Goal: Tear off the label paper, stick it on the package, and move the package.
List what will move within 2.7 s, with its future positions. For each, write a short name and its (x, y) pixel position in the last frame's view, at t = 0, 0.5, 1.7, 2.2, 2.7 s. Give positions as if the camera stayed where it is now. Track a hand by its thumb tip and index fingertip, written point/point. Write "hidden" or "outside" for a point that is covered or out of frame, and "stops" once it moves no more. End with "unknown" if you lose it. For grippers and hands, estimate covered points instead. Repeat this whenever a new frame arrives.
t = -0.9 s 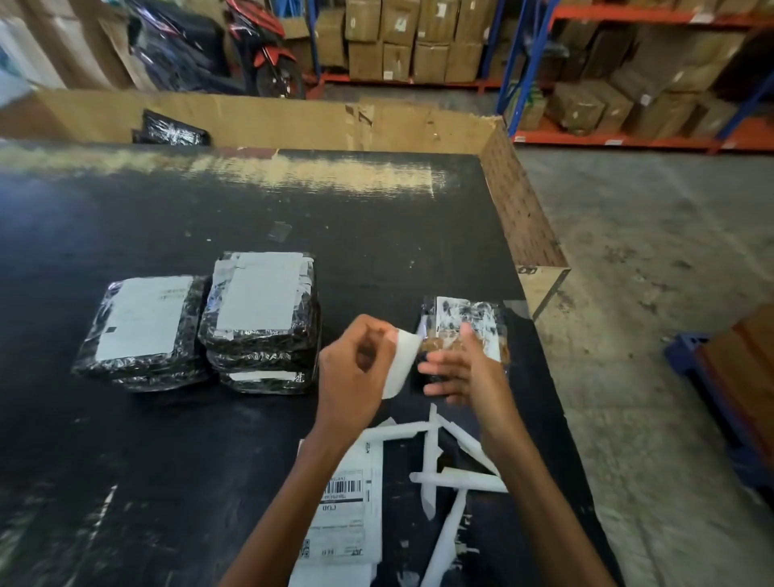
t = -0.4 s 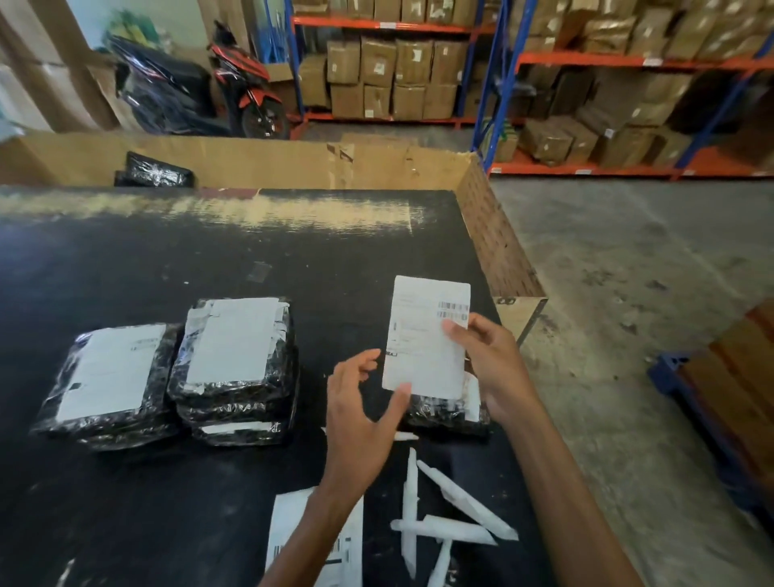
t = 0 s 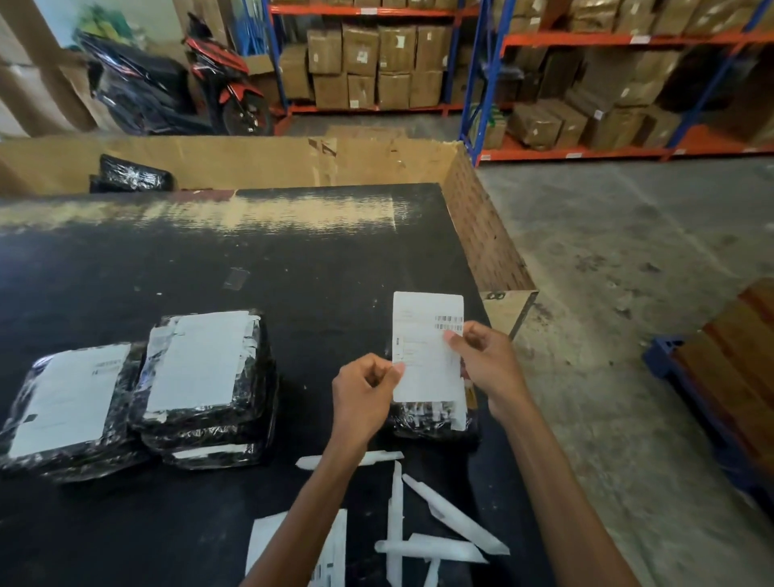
white shipping label: (427, 346) (431, 374) (431, 384) (291, 285) (57, 367)
black plastic-wrapped package: (433, 397) (433, 397) (430, 387) (274, 295) (15, 386)
left hand: (399, 364)/(397, 378) (408, 389)/(388, 363) (415, 378)/(389, 356) (256, 274)/(243, 242) (12, 364)/(16, 349)
right hand: (448, 334)/(444, 341) (446, 364)/(454, 355) (444, 371)/(475, 361) (310, 278)/(365, 250) (62, 359)/(139, 315)

